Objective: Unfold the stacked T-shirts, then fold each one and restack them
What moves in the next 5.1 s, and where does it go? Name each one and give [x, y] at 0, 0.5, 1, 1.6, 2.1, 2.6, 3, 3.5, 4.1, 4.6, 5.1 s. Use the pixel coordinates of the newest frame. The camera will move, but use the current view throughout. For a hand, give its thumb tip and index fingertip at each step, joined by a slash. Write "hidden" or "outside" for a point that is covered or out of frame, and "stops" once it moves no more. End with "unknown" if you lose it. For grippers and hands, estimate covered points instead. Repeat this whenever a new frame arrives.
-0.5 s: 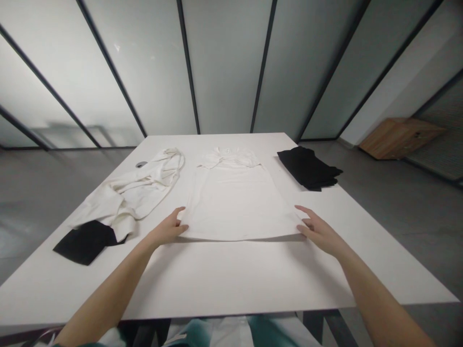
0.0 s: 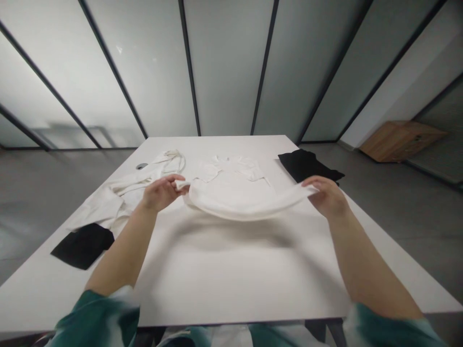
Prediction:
white T-shirt: [239, 193] [232, 183] [235, 207] [234, 193] [235, 197] [235, 192] [233, 190] [246, 194] [246, 192] [245, 160] [242, 147]
left hand: [171, 179]/[183, 182] [214, 186]/[207, 176] [208, 201]/[204, 191] [189, 156]/[196, 159] [207, 187]/[205, 179] [214, 189]/[214, 181] [222, 194]/[214, 188] [222, 181]/[215, 180] [224, 172]/[220, 168] [210, 136]/[214, 137] [214, 137]/[212, 135]
right hand: [307, 182]/[302, 187] [250, 184]/[254, 175] [265, 202]/[266, 195] [273, 159]/[270, 160] [263, 185]/[265, 179] [237, 205]/[238, 196] [255, 184]/[250, 178] [271, 186]/[275, 188] [277, 180]/[279, 177] [288, 145]/[290, 144] [281, 138]/[280, 139]

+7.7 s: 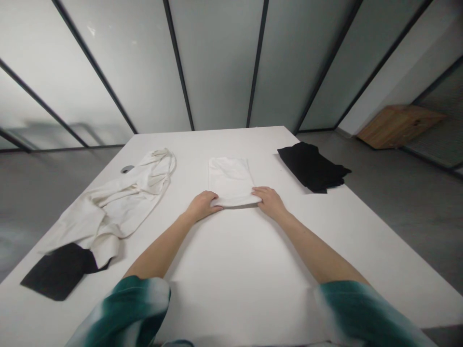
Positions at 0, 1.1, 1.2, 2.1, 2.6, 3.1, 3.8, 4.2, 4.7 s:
white T-shirt: [231, 183] [230, 189] [230, 188] [229, 189] [301, 174] [345, 132] [315, 159] stops
left hand: [219, 204]/[219, 200] [226, 194]/[223, 183] [225, 195]/[222, 184] [205, 180]/[207, 178] [205, 180]/[207, 179] [208, 182]/[208, 180] [211, 184]/[209, 180] [211, 184]/[209, 180] [209, 186]/[209, 185]
right hand: [260, 202]/[248, 195] [238, 191]/[238, 182] [239, 191]/[239, 183] [245, 187]/[247, 182] [309, 160]/[314, 147] [363, 124]/[385, 106] [323, 164]/[337, 163] [335, 169]/[344, 168] [258, 181]/[257, 181]

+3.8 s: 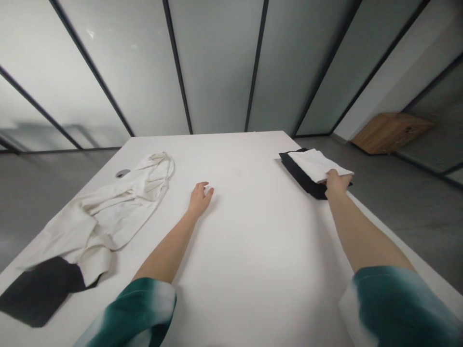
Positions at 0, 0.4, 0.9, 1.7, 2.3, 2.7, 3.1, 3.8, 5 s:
off-white T-shirt: [109, 210] [109, 210] [109, 210] [109, 210] [109, 210] [107, 209] [136, 206] [226, 198] [224, 207]
left hand: [211, 189]/[209, 185] [212, 189]/[209, 185] [209, 191]/[209, 190] [209, 192]/[209, 191] [203, 189]/[203, 185] [163, 181]/[162, 178] unknown
right hand: [325, 169]/[340, 169] [339, 175]/[348, 173] [260, 187]/[258, 187] stops

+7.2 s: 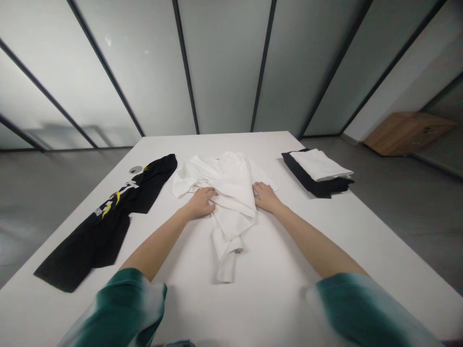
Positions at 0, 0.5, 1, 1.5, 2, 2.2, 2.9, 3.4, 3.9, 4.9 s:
off-white T-shirt: [231, 193] [230, 192] [231, 193] [234, 189] [232, 193] [234, 206] [232, 210] [232, 212] [231, 213] [235, 215]
left hand: [212, 202]/[216, 194] [185, 186]/[187, 182] [204, 198]/[204, 195] [215, 216]/[213, 205] [190, 194]/[191, 202] [177, 189]/[178, 199] [209, 202]/[202, 187] [211, 193]/[202, 186] [213, 188]/[204, 178] [211, 190]/[199, 181]
right hand: [252, 196]/[251, 188] [286, 176]/[286, 174] [256, 204]/[254, 195] [247, 209]/[250, 203] [273, 208]/[270, 213] [282, 202]/[276, 205] [251, 211]/[253, 197] [254, 190]/[255, 182] [247, 186]/[250, 177] [279, 176]/[285, 174]

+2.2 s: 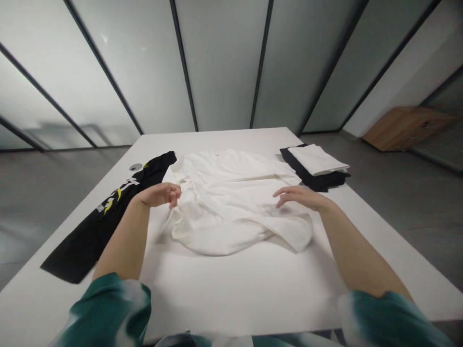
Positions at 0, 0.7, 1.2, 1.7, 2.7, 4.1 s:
off-white T-shirt: [234, 200] [231, 205] [232, 207] [231, 207] [235, 210] [232, 211]
left hand: [178, 184]/[179, 194] [209, 197]/[202, 183] [211, 189]/[202, 182] [213, 184]/[204, 175] [211, 186]/[199, 177] unknown
right hand: [280, 196]/[274, 199] [250, 206]/[252, 193] [253, 185]/[254, 178] [246, 182]/[249, 173] [277, 172]/[283, 169] [286, 150]/[287, 148]

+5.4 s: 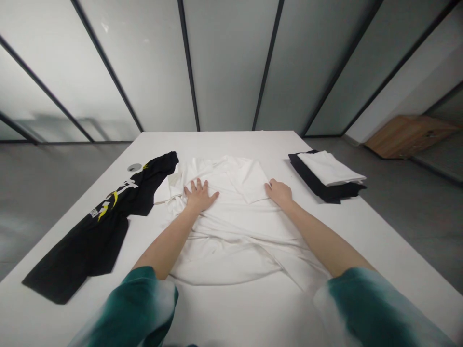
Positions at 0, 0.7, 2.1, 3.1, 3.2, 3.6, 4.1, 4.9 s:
left hand: [218, 193]/[206, 181] [227, 191]/[218, 178] unknown
right hand: [267, 185]/[270, 187] [277, 167]/[274, 160] [260, 197]/[263, 186] unknown

